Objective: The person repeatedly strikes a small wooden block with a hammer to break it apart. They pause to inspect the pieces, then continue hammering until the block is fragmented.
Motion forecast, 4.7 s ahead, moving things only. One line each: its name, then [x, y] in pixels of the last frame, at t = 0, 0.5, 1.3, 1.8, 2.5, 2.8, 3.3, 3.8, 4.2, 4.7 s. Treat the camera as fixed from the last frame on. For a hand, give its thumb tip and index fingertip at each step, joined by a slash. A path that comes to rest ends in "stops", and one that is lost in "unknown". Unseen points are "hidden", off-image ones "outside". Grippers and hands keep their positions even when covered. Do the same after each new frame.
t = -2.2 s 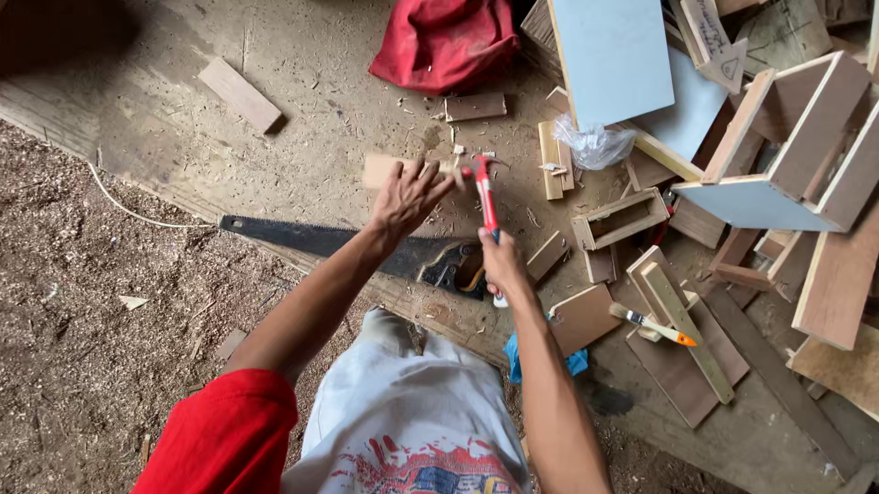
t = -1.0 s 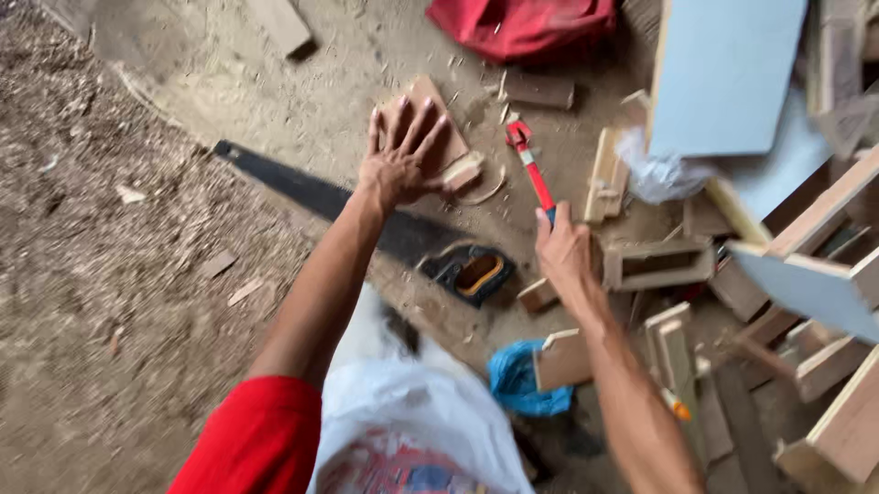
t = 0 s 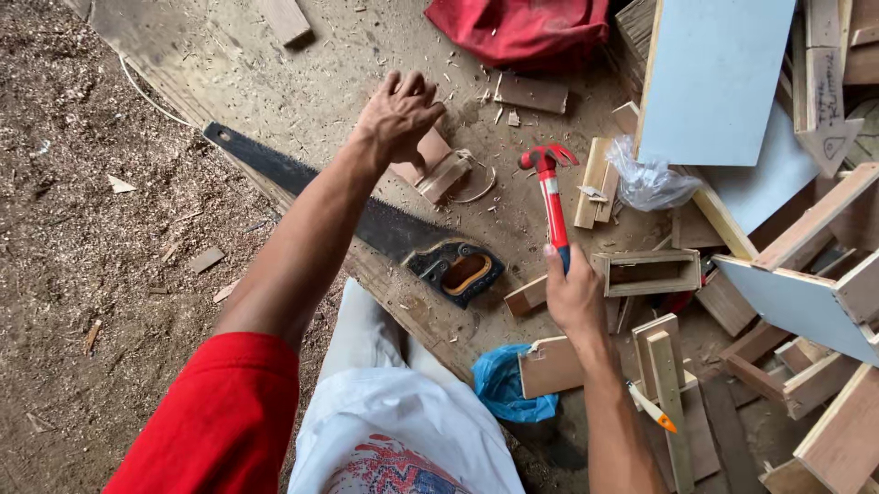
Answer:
red claw hammer: [554, 209] [548, 229] [557, 152] [532, 148] [532, 141] [522, 158] [515, 132] [567, 147] [546, 178] [516, 150]
small wooden block: [424, 154] [405, 177] [420, 159] [428, 149] [432, 147] [421, 159] [420, 145] [421, 149] [431, 168] [423, 155]
left hand: [425, 177]/[432, 114] [397, 197]/[400, 137] [421, 140]/[428, 122] [421, 138]/[413, 135] [418, 139]/[412, 127] [416, 143]/[419, 130] [413, 138]/[411, 134] [408, 143]/[414, 136] [413, 143]/[427, 118] [419, 148]/[419, 131]
right hand: [549, 246]/[557, 256] [544, 266]/[553, 278] [557, 176]/[572, 175] [542, 194]/[558, 192] [534, 185]/[546, 194] [523, 189]/[542, 192] [522, 187]/[532, 191] [558, 208]/[561, 215] [531, 216]/[543, 234] [514, 212]/[517, 232]

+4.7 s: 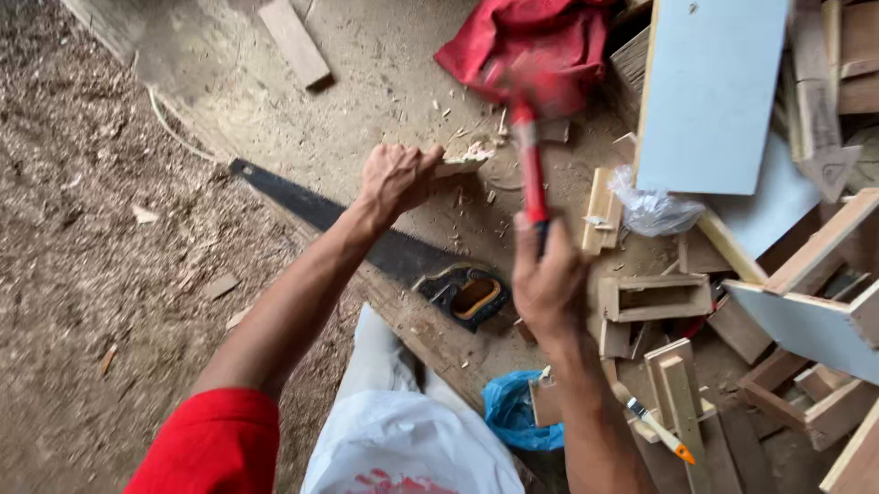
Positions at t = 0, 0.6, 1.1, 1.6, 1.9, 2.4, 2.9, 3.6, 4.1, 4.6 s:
red claw hammer: [530, 167] [619, 139] [648, 157] [663, 138] [523, 194] [548, 186] [659, 186] [523, 193] [537, 178] [653, 173]
small wooden block: [437, 170] [439, 161] [439, 158] [441, 158] [447, 151] [443, 157] [440, 163] [441, 151] [433, 151] [432, 153]
left hand: [434, 163]/[434, 147] [433, 158]/[432, 150] [433, 154]/[426, 142] [427, 145]/[432, 132] [435, 145]/[442, 125] [426, 146]/[431, 137] [428, 150]/[427, 145] [428, 143]/[425, 138] [422, 137]/[421, 135] [421, 137]/[416, 140]
right hand: [526, 226]/[528, 247] [567, 220]/[572, 231] [572, 228]/[571, 226] [584, 211]/[574, 233] [518, 221]/[532, 231] [529, 216]/[526, 219] [575, 222]/[566, 229] [517, 222]/[523, 234] [519, 205]/[513, 229] [585, 210]/[555, 226]

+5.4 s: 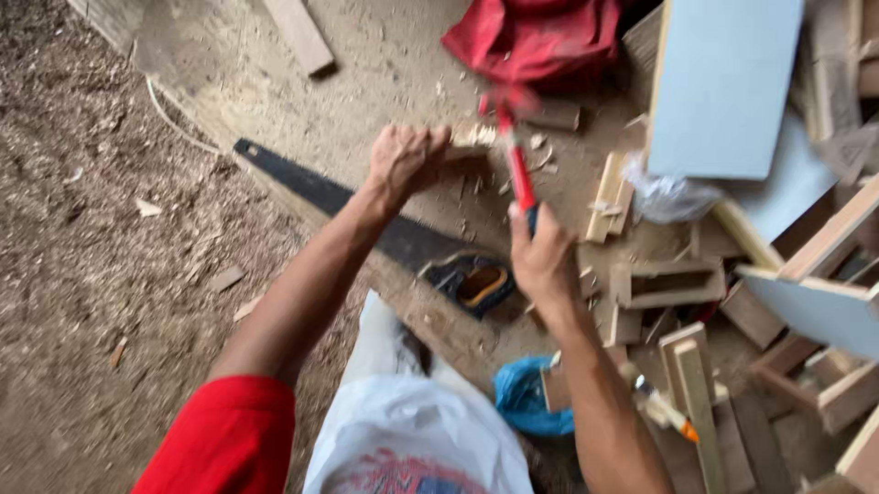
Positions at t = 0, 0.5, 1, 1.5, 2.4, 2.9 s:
red claw hammer: [516, 167] [510, 182] [522, 172] [519, 181] [696, 109] [669, 82]
small wooden block: [445, 156] [438, 146] [448, 143] [440, 142] stops
left hand: [439, 129]/[435, 117] [435, 133]/[432, 125] [439, 122]/[441, 110] [428, 128]/[423, 131] [432, 131]/[427, 122] [429, 129]/[422, 119]
right hand: [514, 196]/[527, 213] [510, 203]/[521, 220] [511, 201]/[519, 212] [511, 205]/[522, 219] [611, 196]/[597, 211] [621, 181]/[608, 213]

